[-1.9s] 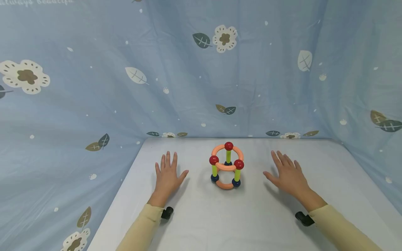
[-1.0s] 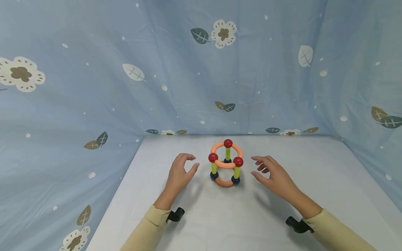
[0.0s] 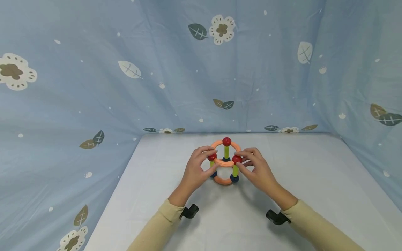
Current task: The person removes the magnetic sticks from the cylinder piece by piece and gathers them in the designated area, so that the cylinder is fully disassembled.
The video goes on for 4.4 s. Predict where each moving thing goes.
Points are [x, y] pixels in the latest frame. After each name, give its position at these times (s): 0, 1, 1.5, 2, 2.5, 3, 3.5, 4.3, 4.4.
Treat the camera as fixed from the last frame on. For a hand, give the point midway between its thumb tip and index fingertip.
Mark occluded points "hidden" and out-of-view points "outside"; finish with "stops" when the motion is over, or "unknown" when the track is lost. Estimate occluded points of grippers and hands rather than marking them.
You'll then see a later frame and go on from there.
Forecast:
left hand: [217, 160] [227, 167] [226, 167] [225, 168] [224, 169] [223, 169] [216, 157] [207, 170] [208, 172]
right hand: [235, 161] [235, 162] [234, 161] [235, 162] [234, 162] [234, 162] [240, 161] [241, 175] [240, 177]

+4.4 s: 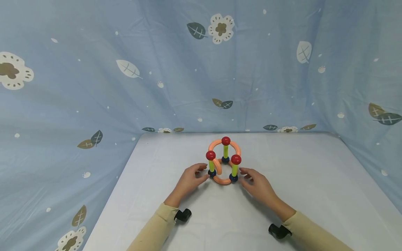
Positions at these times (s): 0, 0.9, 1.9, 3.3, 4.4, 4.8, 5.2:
curved orange magnetic stick: [218, 166] [219, 167] [231, 165] stops
curved orange magnetic stick: [214, 144] [214, 144] [212, 155] [213, 158] stops
red magnetic ball: [210, 155] [211, 156] [220, 163] [225, 164] stops
left hand: [207, 171] [209, 175] [218, 182] [220, 183] [205, 166] [209, 159] [221, 163]
right hand: [239, 177] [236, 180] [239, 168] [240, 168] [242, 169] [237, 167] [231, 166]

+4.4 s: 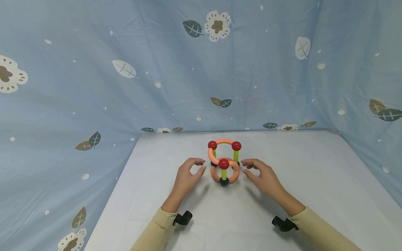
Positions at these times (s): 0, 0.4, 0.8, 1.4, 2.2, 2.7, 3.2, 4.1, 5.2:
curved orange magnetic stick: [234, 164] [234, 164] [233, 164] [233, 165] [233, 166] [234, 165] [239, 166] [259, 170] [275, 171]
left hand: [204, 165] [208, 159] [220, 163] [225, 166] stops
right hand: [242, 168] [236, 166] [230, 166] [228, 167] [229, 168] [230, 167] [234, 167] [259, 172] [272, 171]

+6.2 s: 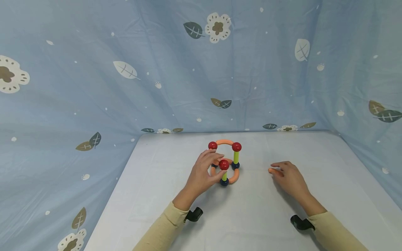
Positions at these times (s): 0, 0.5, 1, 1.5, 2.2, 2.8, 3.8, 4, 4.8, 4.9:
red magnetic ball: [224, 165] [224, 165] [224, 165] [224, 165] [224, 165] [224, 164] [231, 164] [233, 163] stops
left hand: [224, 165] [215, 159] [207, 163] [207, 169] [212, 170] [212, 170] [212, 173] stops
right hand: [271, 171] [265, 173] [258, 177] [247, 180] [236, 181] [233, 180] [236, 178] stops

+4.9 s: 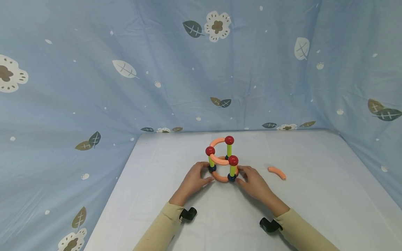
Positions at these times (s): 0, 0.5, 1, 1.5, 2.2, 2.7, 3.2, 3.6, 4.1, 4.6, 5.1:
left hand: [210, 172] [207, 168] [208, 158] [219, 161] [221, 165] [221, 165] [220, 165] [220, 165] stops
right hand: [236, 175] [237, 172] [235, 163] stops

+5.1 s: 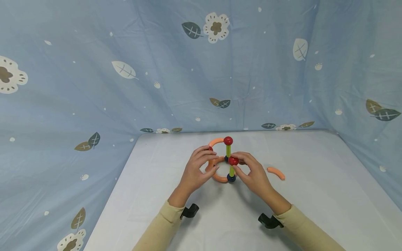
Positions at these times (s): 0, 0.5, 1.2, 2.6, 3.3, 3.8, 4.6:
red magnetic ball: [234, 161] [234, 161] [234, 161] [233, 160] [233, 160] [234, 159] [250, 155]
left hand: [217, 163] [221, 166] [225, 171] [231, 172] stops
right hand: [231, 163] [232, 162] [232, 162] [232, 161] [232, 161] [233, 160] [250, 156]

